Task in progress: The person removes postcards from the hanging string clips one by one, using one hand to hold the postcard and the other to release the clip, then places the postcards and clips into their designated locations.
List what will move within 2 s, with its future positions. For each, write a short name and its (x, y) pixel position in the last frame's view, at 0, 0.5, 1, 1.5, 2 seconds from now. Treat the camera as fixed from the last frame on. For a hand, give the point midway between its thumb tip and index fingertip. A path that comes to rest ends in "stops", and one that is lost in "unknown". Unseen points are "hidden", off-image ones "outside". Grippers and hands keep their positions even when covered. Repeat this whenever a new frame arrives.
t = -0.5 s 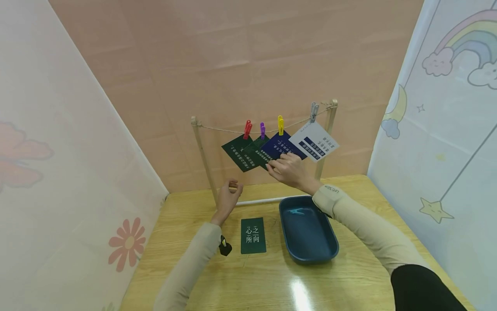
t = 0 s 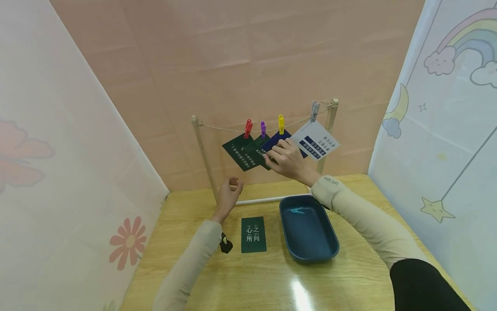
left hand: (243, 182) (244, 176) (245, 173) (247, 169) (246, 167)
right hand: (270, 156) (265, 148) (256, 137) (251, 126) (248, 124)

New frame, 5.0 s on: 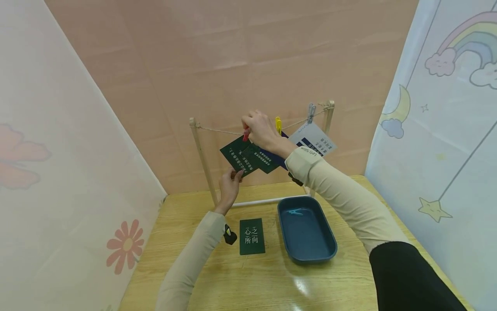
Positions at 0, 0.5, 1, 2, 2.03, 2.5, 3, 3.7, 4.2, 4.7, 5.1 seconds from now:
dark green postcard with long text lines: (238, 156) (239, 156) (237, 157) (235, 161) (235, 161) (235, 161) (236, 163) (236, 166) (236, 168) (237, 170) (238, 174)
red clothespin: (245, 136) (249, 130) (249, 127) (247, 135) (247, 135) (249, 138) (250, 140) (248, 143) (249, 147) (254, 152) (256, 155)
left hand: (245, 172) (245, 172) (242, 173) (239, 179) (239, 179) (239, 179) (240, 180) (238, 182) (239, 184) (239, 187) (239, 191)
right hand: (250, 130) (254, 125) (255, 123) (252, 132) (251, 132) (254, 135) (254, 139) (254, 143) (256, 147) (260, 152) (263, 157)

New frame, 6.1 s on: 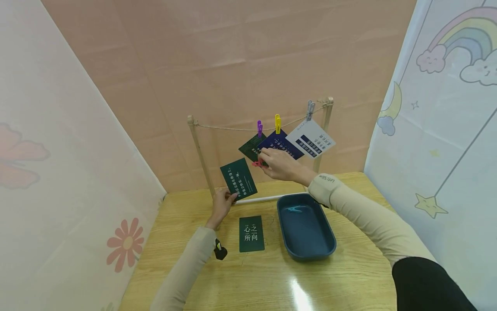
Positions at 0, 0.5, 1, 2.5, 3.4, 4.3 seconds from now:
dark green postcard with long text lines: (238, 180) (239, 182) (238, 184) (239, 191) (243, 199) (243, 206)
red clothespin: (258, 164) (260, 167) (263, 171) (270, 184) (274, 189) (279, 196)
left hand: (239, 196) (238, 199) (237, 201) (236, 209) (240, 215) (240, 223)
right hand: (265, 167) (267, 171) (270, 173) (276, 186) (279, 191) (285, 198)

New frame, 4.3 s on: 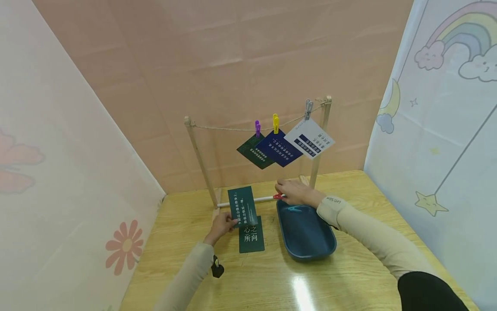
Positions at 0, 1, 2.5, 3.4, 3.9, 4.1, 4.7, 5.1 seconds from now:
dark green postcard with long text lines: (242, 206) (244, 214) (245, 223) (247, 229) stops
red clothespin: (278, 196) (284, 203) (291, 214) stops
left hand: (239, 224) (241, 231) (240, 242) (241, 246) (240, 247) stops
right hand: (284, 198) (291, 205) (299, 218) stops

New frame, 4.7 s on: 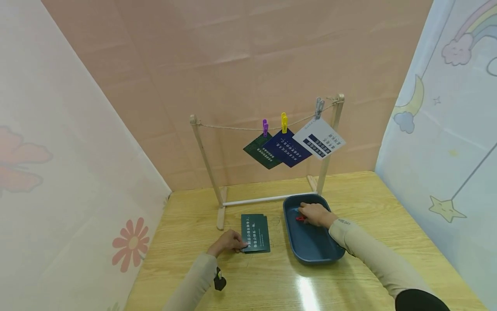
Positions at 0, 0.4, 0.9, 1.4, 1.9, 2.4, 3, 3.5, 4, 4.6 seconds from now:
left hand: (249, 250) (248, 251) (248, 252) (247, 248) (247, 249) (247, 251) (246, 249) (247, 240) (253, 229) (255, 223)
right hand: (308, 223) (308, 222) (308, 220) (308, 221) (309, 220) (308, 222) (308, 222) (308, 222) (307, 213) (306, 204)

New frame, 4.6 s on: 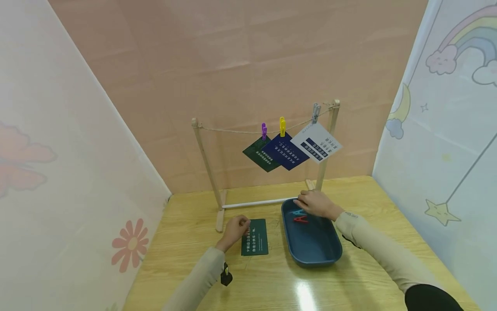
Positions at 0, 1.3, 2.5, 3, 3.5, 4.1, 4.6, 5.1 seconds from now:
left hand: (253, 225) (253, 210) (264, 187) (265, 183) (267, 181) (268, 177) (268, 171) (267, 170)
right hand: (303, 206) (291, 181) (283, 147) (271, 134) (264, 125) stops

